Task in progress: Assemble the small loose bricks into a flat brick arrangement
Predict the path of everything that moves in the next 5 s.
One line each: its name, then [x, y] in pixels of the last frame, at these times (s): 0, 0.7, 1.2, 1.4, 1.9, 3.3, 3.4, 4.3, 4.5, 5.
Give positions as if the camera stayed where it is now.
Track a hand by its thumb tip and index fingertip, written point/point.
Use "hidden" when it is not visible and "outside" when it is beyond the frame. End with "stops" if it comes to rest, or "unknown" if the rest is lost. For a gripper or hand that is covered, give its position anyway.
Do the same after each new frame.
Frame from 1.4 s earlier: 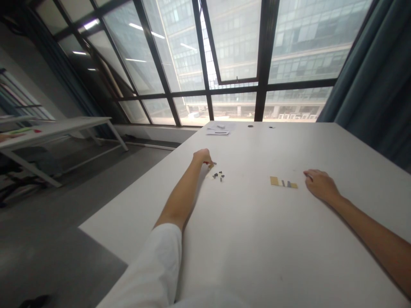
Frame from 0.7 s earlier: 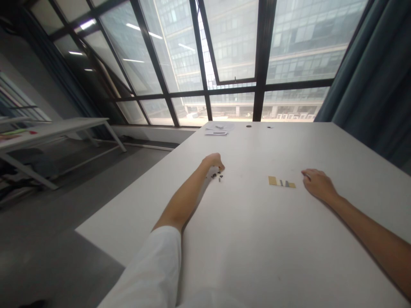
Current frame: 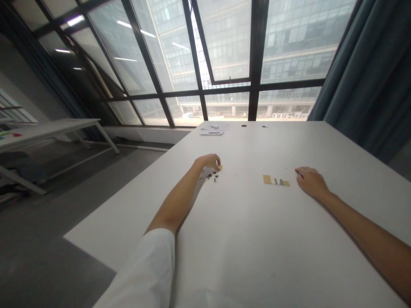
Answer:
small tan brick: [220, 168] [259, 174] [265, 183] [265, 182] [265, 183] [267, 185] [267, 185] [266, 189] [266, 190] [265, 187]
left hand: [218, 172]/[219, 167] [259, 178]/[256, 171] [264, 186]/[262, 178] [264, 186]/[262, 177] [264, 187]/[263, 178] [266, 190]/[264, 180] [266, 191]/[264, 181] [266, 195]/[263, 188] [265, 195]/[262, 189] [265, 191]/[261, 187]
right hand: [300, 175]/[295, 171] [295, 169]/[292, 165] [275, 181]/[272, 174] [269, 187]/[266, 178] [270, 186]/[267, 180] [271, 190]/[268, 183] [271, 190]/[269, 184] [271, 194]/[271, 191] [271, 194]/[273, 193] [269, 190]/[273, 193]

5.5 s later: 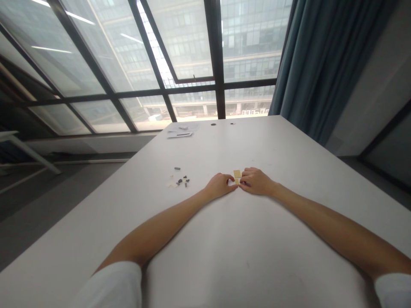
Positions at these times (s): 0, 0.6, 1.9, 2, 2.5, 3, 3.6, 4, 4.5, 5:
left hand: [237, 186]/[234, 183] [237, 185]/[234, 183] [226, 177]/[226, 182] [226, 177]/[226, 182] [227, 178]/[227, 182] [227, 178]/[227, 182] [227, 178]/[227, 182] [227, 174]/[227, 178] [188, 163]/[186, 161] [183, 172]/[173, 171]
right hand: [240, 185]/[245, 187] [240, 184]/[244, 187] [264, 161]/[259, 154] [266, 163]/[261, 155] [265, 166]/[260, 165] stops

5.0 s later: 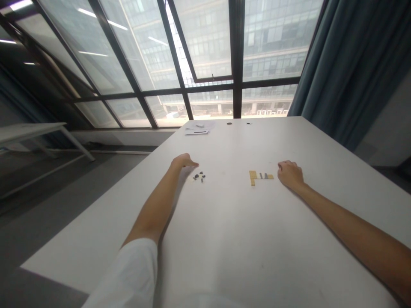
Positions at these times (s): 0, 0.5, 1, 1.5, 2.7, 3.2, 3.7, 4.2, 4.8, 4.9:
long gray brick: [195, 165] [194, 165] [204, 164] [244, 170] [258, 179] [258, 181] stops
left hand: [198, 167]/[189, 165] [194, 168]/[190, 166] [205, 164]/[202, 161] [240, 174]/[240, 167] [257, 183]/[254, 176] [254, 183]/[252, 175] [243, 171]/[243, 177] [246, 175]/[245, 181] [250, 185]/[246, 180] [250, 186]/[247, 180]
right hand: [281, 168]/[278, 166] [281, 168]/[279, 166] [280, 166]/[277, 161] [255, 176]/[252, 168] [258, 184]/[257, 177] [258, 186]/[257, 179] [259, 185]/[258, 180] [259, 186]/[258, 182] [258, 185]/[259, 187] [258, 185]/[258, 187]

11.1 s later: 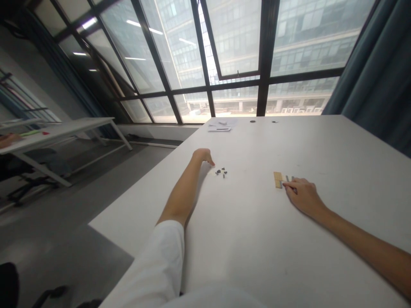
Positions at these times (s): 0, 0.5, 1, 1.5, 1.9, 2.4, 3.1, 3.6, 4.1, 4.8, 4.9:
small white brick: [211, 167] [211, 165] [254, 158] [278, 183] [279, 184] [282, 186] stops
left hand: [214, 167]/[208, 163] [213, 167]/[209, 164] [252, 162]/[251, 159] [275, 186]/[275, 181] [277, 187]/[275, 183] [278, 189]/[278, 183] [277, 186]/[276, 182] [275, 180]/[276, 176] [270, 176]/[272, 176] stops

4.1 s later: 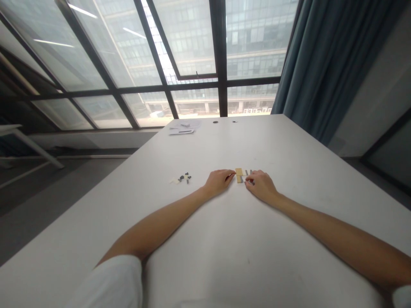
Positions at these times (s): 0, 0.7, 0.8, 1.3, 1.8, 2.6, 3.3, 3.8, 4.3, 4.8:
left hand: [233, 175]/[236, 174] [232, 175]/[235, 175] [232, 175]/[235, 175] [230, 176]/[230, 180] [231, 179]/[226, 185] [231, 180]/[227, 185] [219, 161]/[214, 168] [165, 189]/[170, 174] [162, 189]/[167, 181] [166, 186]/[169, 180]

